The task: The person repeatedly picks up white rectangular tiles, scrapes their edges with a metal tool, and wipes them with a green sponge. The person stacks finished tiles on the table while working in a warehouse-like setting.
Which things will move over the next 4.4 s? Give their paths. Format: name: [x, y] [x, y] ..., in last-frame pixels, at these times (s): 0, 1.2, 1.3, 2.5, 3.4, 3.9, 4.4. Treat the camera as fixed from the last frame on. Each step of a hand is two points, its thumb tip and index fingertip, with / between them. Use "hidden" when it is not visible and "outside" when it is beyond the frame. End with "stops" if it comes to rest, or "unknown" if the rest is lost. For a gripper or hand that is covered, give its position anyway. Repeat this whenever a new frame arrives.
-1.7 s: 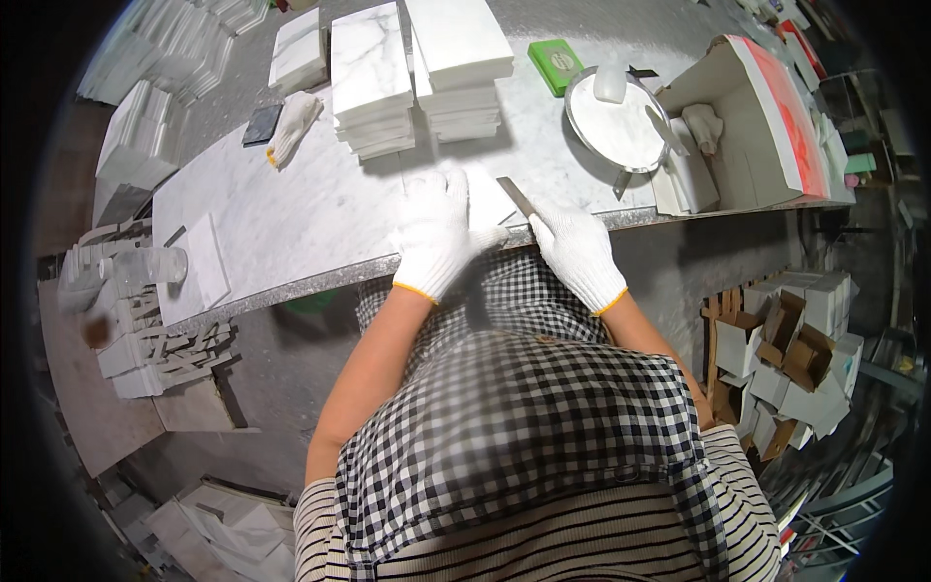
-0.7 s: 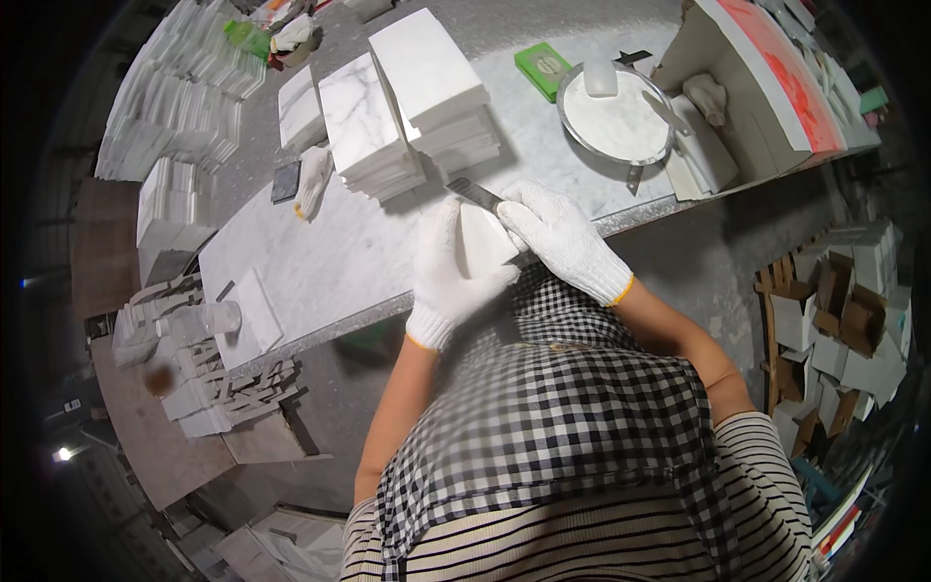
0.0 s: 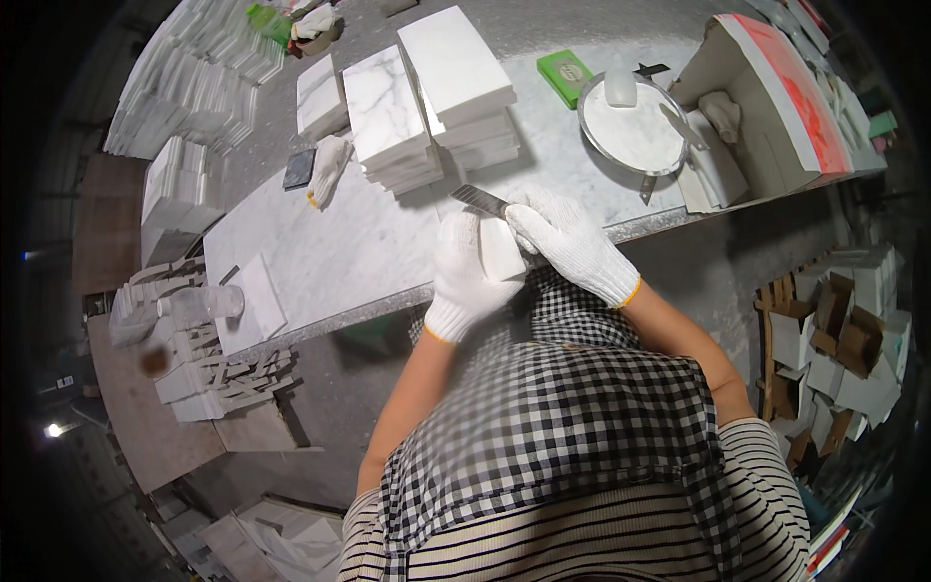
white rectangular marble tile: [496, 250] [498, 247] [498, 247] [499, 248] [478, 244] [480, 239] [475, 233]
flat metal scraper blade: [486, 202] [506, 248] [507, 247] [515, 262] [477, 205] [492, 237] [528, 251]
left hand: [511, 253]/[492, 204] [522, 254]/[487, 197] [522, 254]/[487, 198] [519, 262]/[489, 203] [500, 248]/[469, 195] [509, 250]/[463, 194] [498, 241]/[454, 188]
right hand: [516, 211]/[516, 226] [535, 256]/[538, 270] [535, 256]/[538, 270] [542, 273]/[538, 283] [502, 213]/[505, 234] [516, 245]/[520, 262] [547, 256]/[539, 272]

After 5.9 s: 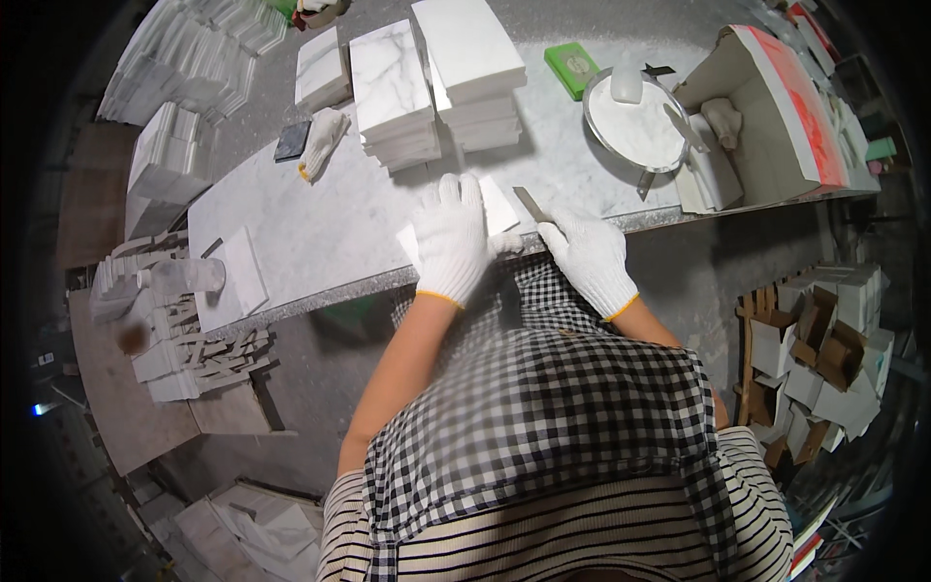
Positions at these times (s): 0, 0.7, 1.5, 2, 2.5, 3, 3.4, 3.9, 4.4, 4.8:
left hand: [516, 242]/[470, 179] [513, 236]/[511, 189] [513, 234]/[510, 191] [512, 232]/[509, 190] [515, 233]/[508, 191] [514, 234]/[508, 192] [514, 232]/[507, 191] [514, 234]/[507, 190] [515, 234]/[504, 184] [502, 253]/[474, 180]
right hand: [544, 226]/[547, 219] [534, 230]/[533, 217] [532, 228]/[533, 220] [531, 224]/[532, 219] [533, 225]/[539, 223] [532, 223]/[541, 224] [526, 225]/[536, 224] [536, 221]/[544, 227] [530, 226]/[543, 225] [562, 212]/[563, 212]

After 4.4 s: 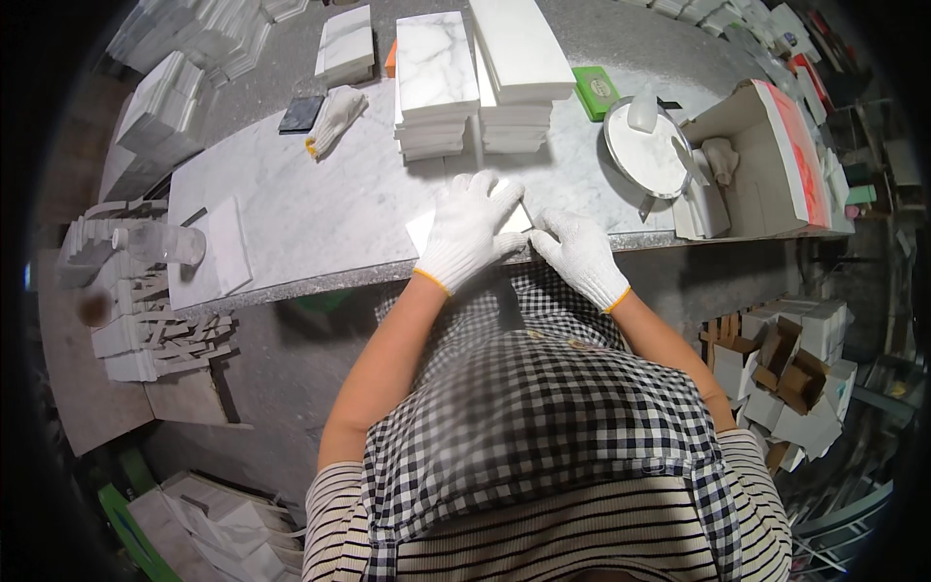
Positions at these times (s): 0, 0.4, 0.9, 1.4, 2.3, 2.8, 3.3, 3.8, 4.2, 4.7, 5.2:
white rectangular marble tile: [470, 221] [468, 227] [479, 222] [455, 222] [468, 67] [525, 35] [530, 43] [532, 42] [519, 40] [529, 44] [529, 43]
flat metal scraper blade: [529, 217] [554, 212] [539, 191] [528, 191] [572, 185] stops
green sanding sponge block: [595, 90] [595, 90] [595, 90] [595, 90] [595, 90] [579, 82] [596, 61] [598, 52] [584, 53] [586, 37] [579, 23]
left hand: [522, 239]/[518, 189] [505, 257]/[487, 182] [501, 257]/[474, 170] [500, 262]/[447, 175] [500, 111]/[459, 45] [554, 71]/[523, 28] [567, 75]/[528, 31] [571, 73]/[535, 34] [569, 72]/[529, 34] [566, 73]/[537, 37] [569, 72]/[540, 35]
right hand: [536, 233]/[547, 234] [571, 223]/[568, 224] [556, 229]/[531, 208] [540, 230]/[519, 216] [576, 124]/[581, 97] [567, 90]/[569, 70] [604, 44]/[591, 24] [595, 30]/[590, 17] [590, 32]/[584, 15] [587, 27]/[583, 6] [581, 15]/outside

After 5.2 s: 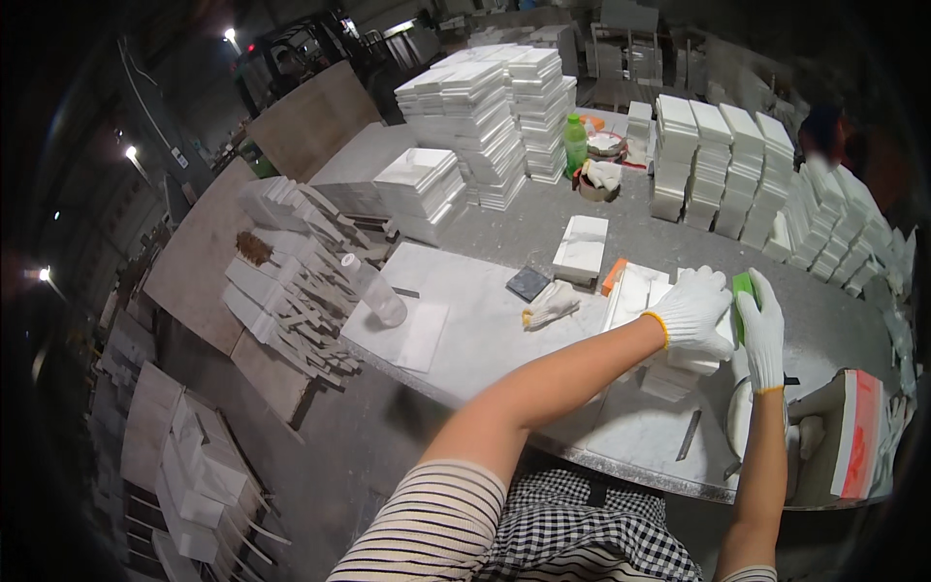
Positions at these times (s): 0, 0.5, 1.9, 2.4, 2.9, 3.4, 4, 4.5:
green sanding sponge block: [743, 306] [743, 306] [747, 317] [749, 331] [748, 351] [750, 363] [741, 332] [741, 326]
right hand: [746, 301]/[752, 276] [746, 298]/[751, 275] [754, 305]/[754, 285] [756, 320]/[756, 299] [753, 334]/[753, 311] [754, 342]/[752, 320] [748, 320]/[749, 302] [747, 317]/[749, 300]

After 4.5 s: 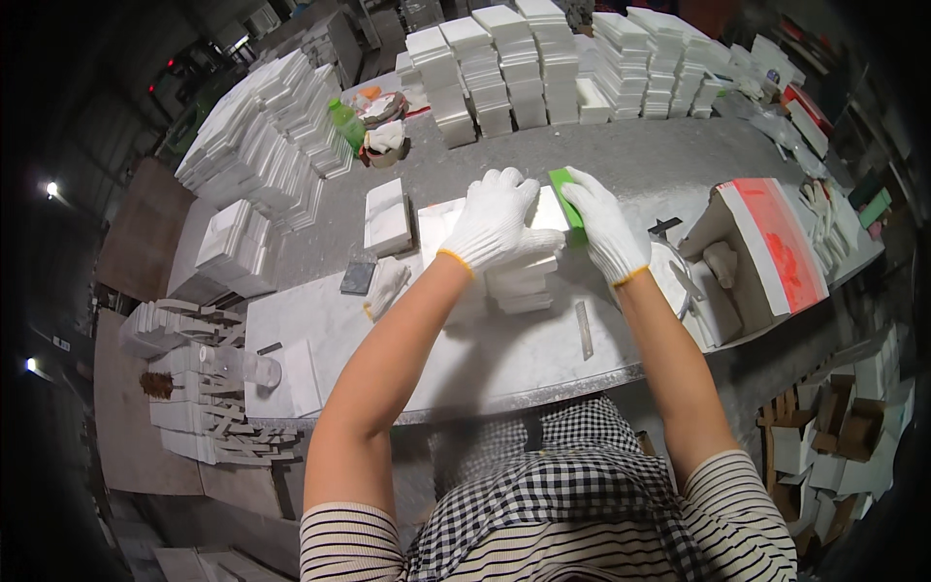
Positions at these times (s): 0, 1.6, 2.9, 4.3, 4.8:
white rectangular marble tile: [524, 217] [517, 218] [526, 215] [516, 207] [377, 310]
green sanding sponge block: [569, 204] [565, 211] [556, 181] [560, 260] [565, 269]
left hand: [553, 241]/[525, 204] [551, 242]/[527, 198] [559, 239]/[528, 200] [551, 231]/[515, 192] [369, 302]/[353, 264]
right hand: [570, 193]/[568, 176] [563, 202]/[566, 173] [554, 167]/[560, 150] [566, 264]/[570, 236] [439, 404]/[433, 392]

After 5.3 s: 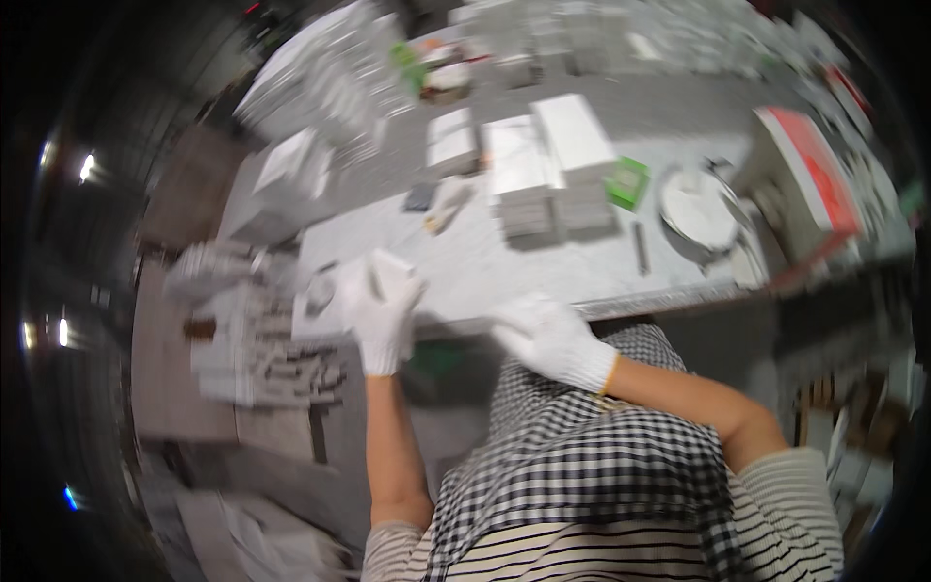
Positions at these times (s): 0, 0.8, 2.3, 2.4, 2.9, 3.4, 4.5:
white rectangular marble tile: [390, 276] [408, 334] [439, 368] [439, 367] [444, 366] [437, 358] [414, 340]
left hand: [414, 279]/[377, 259] [444, 343]/[382, 314] [388, 339]/[415, 331] [399, 340]/[418, 331] [415, 343]/[425, 334] [401, 331]/[413, 322] [375, 332]/[379, 321]
right hand: [498, 331]/[485, 315] [427, 352]/[425, 312] [450, 382]/[445, 383] [449, 382]/[443, 384] [440, 337]/[453, 352] [436, 329]/[449, 350] [448, 398]/[451, 386]

